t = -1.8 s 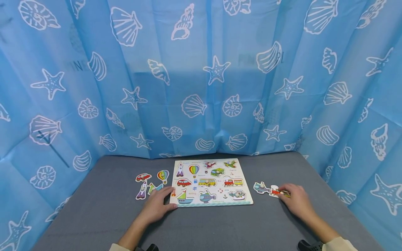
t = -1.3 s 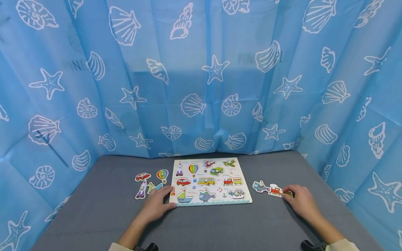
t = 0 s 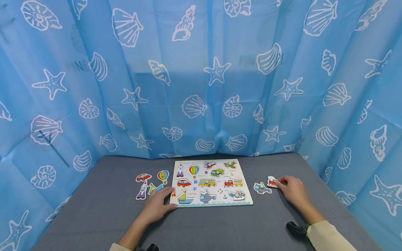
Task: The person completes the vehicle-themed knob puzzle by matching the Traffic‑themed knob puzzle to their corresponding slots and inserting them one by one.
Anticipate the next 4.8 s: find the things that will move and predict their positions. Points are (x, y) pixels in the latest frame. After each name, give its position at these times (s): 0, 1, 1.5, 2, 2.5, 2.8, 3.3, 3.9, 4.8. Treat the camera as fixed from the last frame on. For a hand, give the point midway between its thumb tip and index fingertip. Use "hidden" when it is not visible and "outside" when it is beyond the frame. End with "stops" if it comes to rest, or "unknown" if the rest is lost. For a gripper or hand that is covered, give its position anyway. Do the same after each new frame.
red train puzzle piece: (274, 182) (247, 173) (240, 177) (233, 180) stops
right hand: (282, 184) (254, 175) (246, 177) (239, 181) (236, 183) (235, 183) (246, 181) (261, 187) (264, 187)

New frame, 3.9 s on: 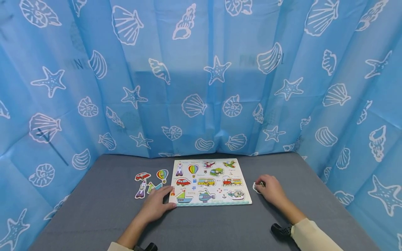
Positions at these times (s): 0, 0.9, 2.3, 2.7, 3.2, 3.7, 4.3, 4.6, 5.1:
blue submarine puzzle piece: (258, 187) (259, 188) (228, 191) (223, 192) (214, 193) (205, 196) stops
right hand: (261, 186) (263, 187) (230, 188) (225, 190) (216, 192) (207, 194) (205, 194) (206, 194) (221, 182)

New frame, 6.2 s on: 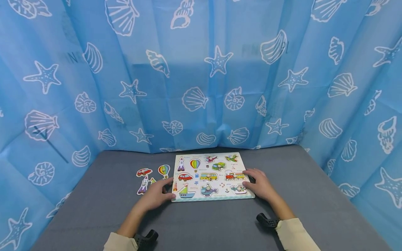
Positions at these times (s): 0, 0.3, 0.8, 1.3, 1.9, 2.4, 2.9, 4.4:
rainbow hot-air balloon puzzle piece: (164, 170) (164, 170) (164, 170) (165, 170) (172, 165) (181, 160) (190, 160) (195, 164)
left hand: (179, 187) (174, 177) (169, 170) (168, 171) (176, 166) (185, 162) (194, 162) (200, 166)

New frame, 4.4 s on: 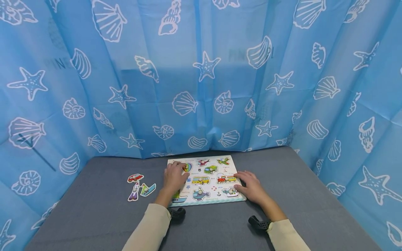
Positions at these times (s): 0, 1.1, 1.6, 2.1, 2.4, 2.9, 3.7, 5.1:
red car puzzle piece: (135, 178) (135, 178) (135, 178) (135, 178) (136, 178) (136, 177) (148, 177) (177, 182)
left hand: (192, 169) (161, 173) (148, 176) (141, 177) (138, 177) (138, 177) (151, 176) (176, 181)

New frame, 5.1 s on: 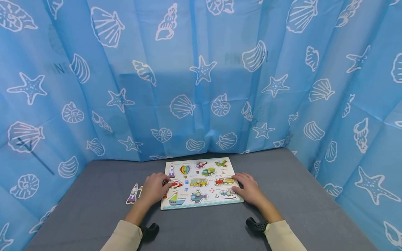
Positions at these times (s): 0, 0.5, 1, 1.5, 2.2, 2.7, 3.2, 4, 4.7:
sailboat puzzle piece: (141, 191) (141, 191) (141, 191) (141, 191) (141, 191) (141, 191) (149, 191) (151, 195) (157, 195)
left hand: (174, 184) (180, 183) (180, 183) (178, 183) (167, 182) (157, 184) (155, 190) (156, 193) (161, 192)

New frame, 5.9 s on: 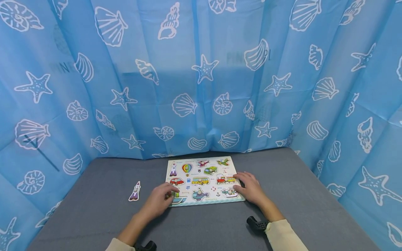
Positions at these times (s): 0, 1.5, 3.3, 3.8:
left hand: (180, 195) (185, 194) (146, 186) (140, 190)

